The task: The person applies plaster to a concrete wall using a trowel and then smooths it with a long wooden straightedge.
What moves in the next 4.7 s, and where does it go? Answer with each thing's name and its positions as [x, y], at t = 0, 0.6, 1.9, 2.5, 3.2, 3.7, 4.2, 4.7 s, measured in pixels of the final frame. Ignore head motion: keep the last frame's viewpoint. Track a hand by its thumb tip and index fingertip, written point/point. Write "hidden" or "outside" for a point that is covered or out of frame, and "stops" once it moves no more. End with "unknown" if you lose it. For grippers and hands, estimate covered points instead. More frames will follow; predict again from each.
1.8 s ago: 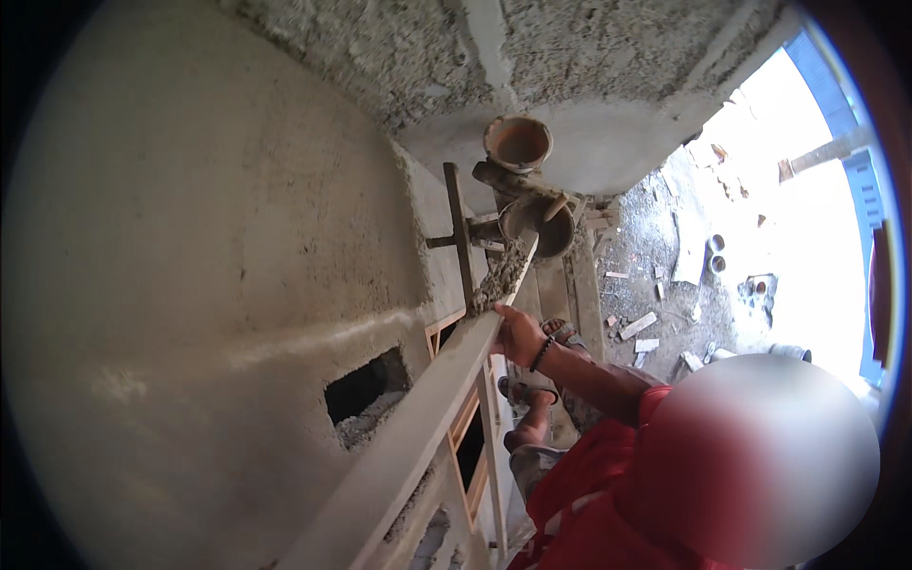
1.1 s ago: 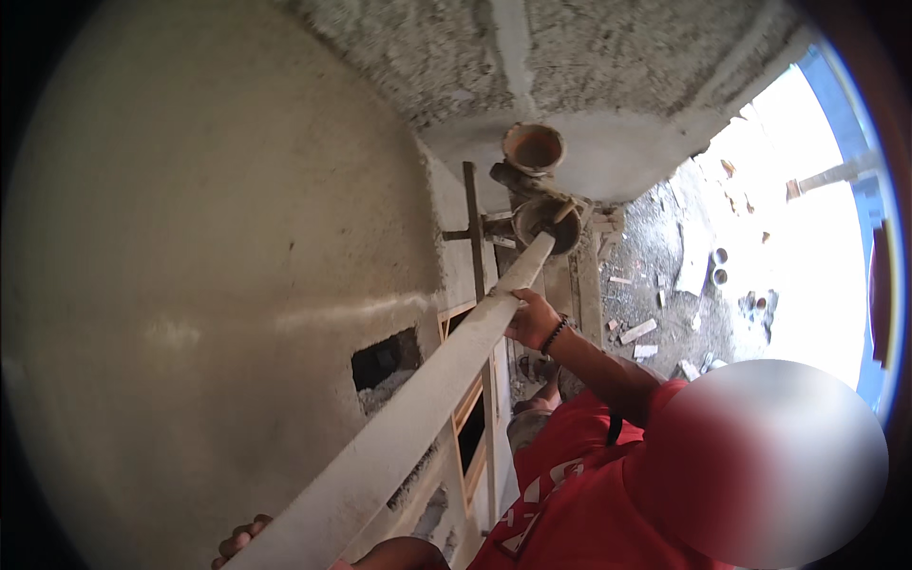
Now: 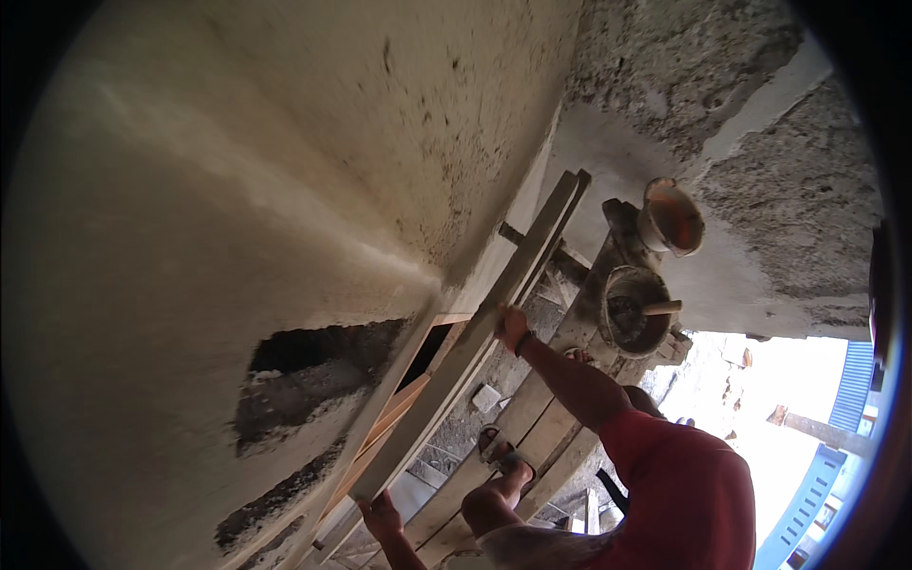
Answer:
long wooden straightedge: [467, 356] [464, 302] [454, 270] [432, 291] [364, 352] [288, 384] [230, 439] [418, 539]
left hand: [355, 501]/[361, 484] [389, 416]/[394, 408] [368, 420]/[370, 407] [331, 473]/[336, 459] [262, 541]/[268, 526] outside/[233, 562] outside outside
right hand: [496, 309]/[497, 304] [487, 269]/[491, 262] [518, 169]/[504, 173] [501, 181]/[491, 187] [464, 188]/[464, 196] [373, 220]/[392, 234] [162, 452]/[214, 409] [545, 502]/[531, 487]

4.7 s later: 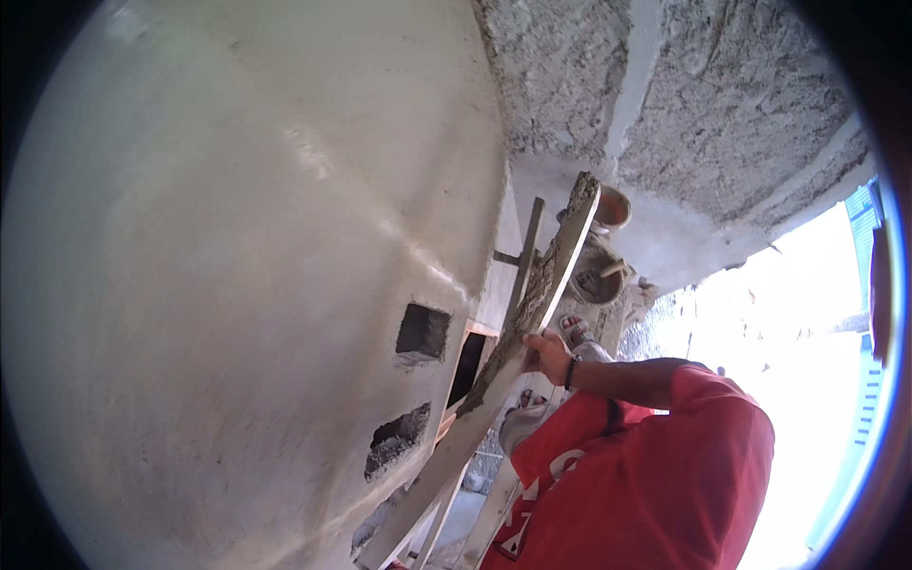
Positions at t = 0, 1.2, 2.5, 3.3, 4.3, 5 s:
long wooden straightedge: [484, 396] [606, 246] [507, 330] [465, 285] [448, 248] [424, 243]
left hand: [359, 568]/[366, 563] [726, 113]/[658, 62] [396, 546]/[391, 522] [404, 405]/[406, 403] [376, 408]/[378, 402] [347, 438]/[351, 428]
right hand: [525, 336]/[521, 337] [601, 278]/[588, 279] [536, 257]/[529, 265] [484, 243]/[481, 249] [470, 205]/[468, 210] [448, 180]/[448, 188]

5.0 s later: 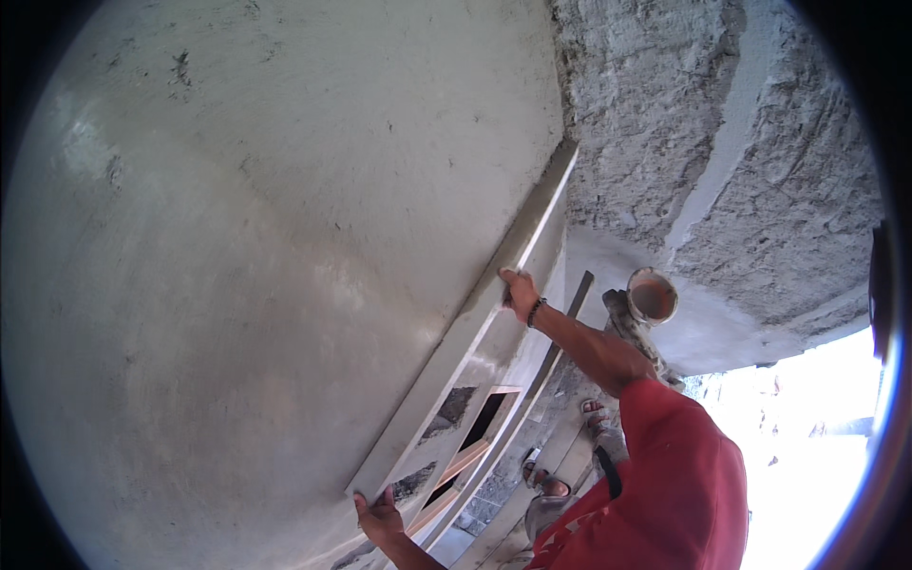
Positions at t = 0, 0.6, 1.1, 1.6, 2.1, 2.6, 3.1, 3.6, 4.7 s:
long wooden straightedge: [463, 335] [431, 349] [400, 348] [421, 435] [494, 496] [596, 420] [627, 411] [608, 418] [519, 412]
left hand: [350, 497]/[355, 486] [320, 520]/[325, 505] [310, 532]/[314, 515] outside/[320, 554] outside [501, 532]/[424, 463] [734, 492]/[675, 435] [654, 516]/[606, 451] [428, 531]/[431, 522]
right hand: [501, 268]/[499, 273] [482, 269]/[478, 281] [451, 249]/[455, 259] [474, 364]/[475, 357] [555, 442]/[539, 441] [612, 393]/[596, 394] [623, 395]/[611, 396] [617, 392]/[600, 390] [555, 353]/[552, 357]

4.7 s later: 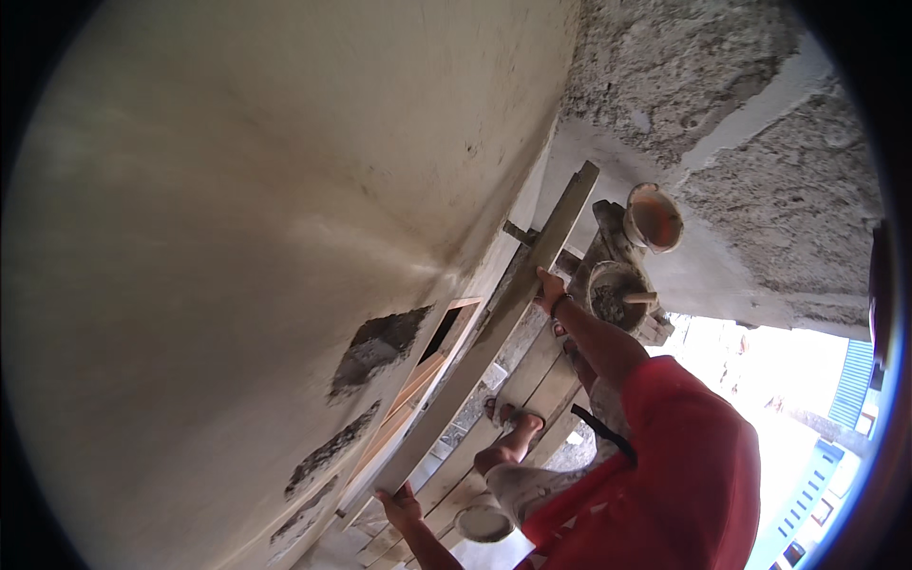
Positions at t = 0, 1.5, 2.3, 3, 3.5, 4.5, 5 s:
long wooden straightedge: [487, 342] [478, 256] [481, 252] [454, 251] [476, 262] [459, 264] [487, 229]
left hand: [374, 495]/[378, 480] [401, 385]/[403, 376] [402, 378]/[402, 370] [381, 411]/[382, 402] [390, 394]/[393, 388] [374, 409]/[378, 397] [375, 408]/[380, 396]
right hand: [537, 267]/[532, 271] [508, 203]/[505, 204] [518, 192]/[514, 195] [487, 198]/[489, 193] [507, 209]/[501, 211] [527, 148]/[513, 153] [531, 149]/[518, 158]

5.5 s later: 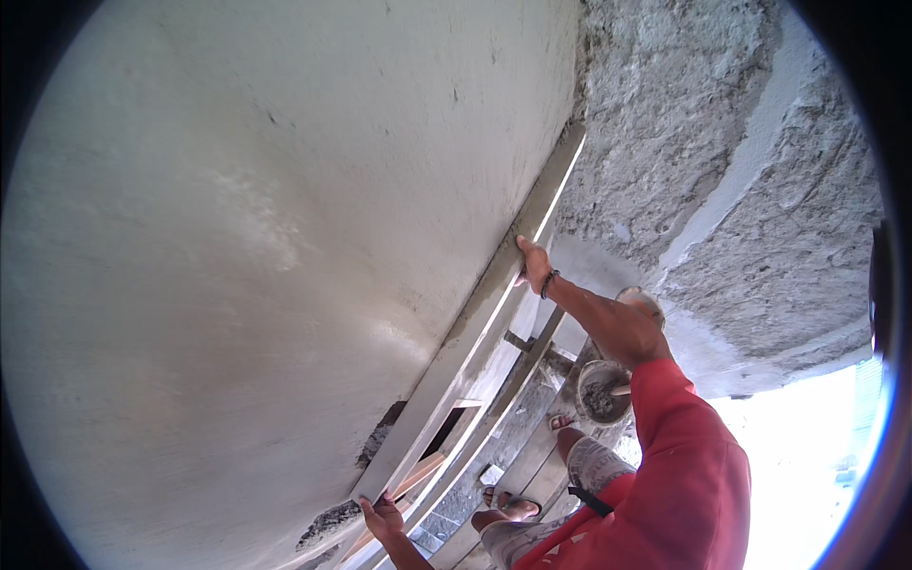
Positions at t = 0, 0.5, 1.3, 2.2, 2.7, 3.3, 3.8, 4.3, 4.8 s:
long wooden straightedge: [470, 328] [451, 306] [474, 338] [451, 297] [429, 223] [372, 119] [331, 200] [495, 475] [507, 519]
left hand: [358, 500]/[364, 488] [317, 527]/[327, 512] [326, 518]/[329, 525] [297, 524]/[314, 543] [257, 535]/[284, 532] [234, 547]/[259, 540] outside/[246, 551] outside outside
right hand: [518, 236]/[508, 249] [508, 198]/[499, 216] [537, 258]/[526, 268] [512, 198]/[503, 214] [507, 100]/[493, 126] outside/[477, 3] outside [619, 359]/[592, 366] [592, 430]/[570, 435]

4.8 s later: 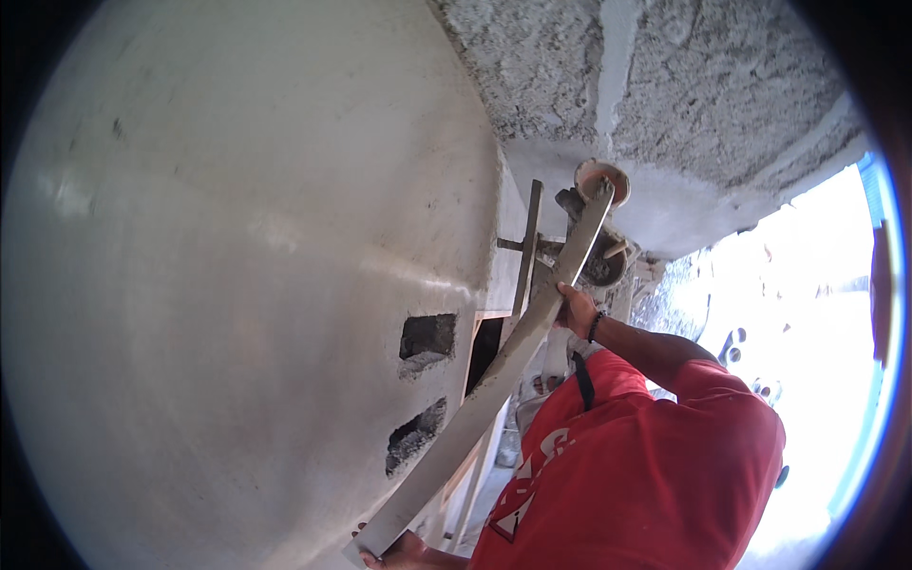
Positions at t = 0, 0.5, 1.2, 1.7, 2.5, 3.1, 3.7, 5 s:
long wooden straightedge: [506, 368] [540, 305] [563, 246] [588, 178] [557, 201] [585, 186] [591, 193] [616, 206]
trowel with wooden handle: [608, 254] [608, 254] [608, 254] [616, 256] [598, 258] [618, 256] [613, 267] [594, 296]
left hand: [360, 555]/[353, 533] [391, 404]/[345, 372] [580, 189]/[544, 149] [548, 158]/[523, 116] [521, 195]/[503, 150] [540, 189]/[532, 137] [565, 177]/[545, 129] [586, 202]/[563, 152]
right hand: [560, 284]/[546, 294] [582, 276]/[573, 284] [596, 263]/[587, 271] [621, 259]/[632, 253] [609, 258]/[608, 253] [628, 269]/[629, 264] [622, 282]/[624, 277] [595, 322]/[601, 322]

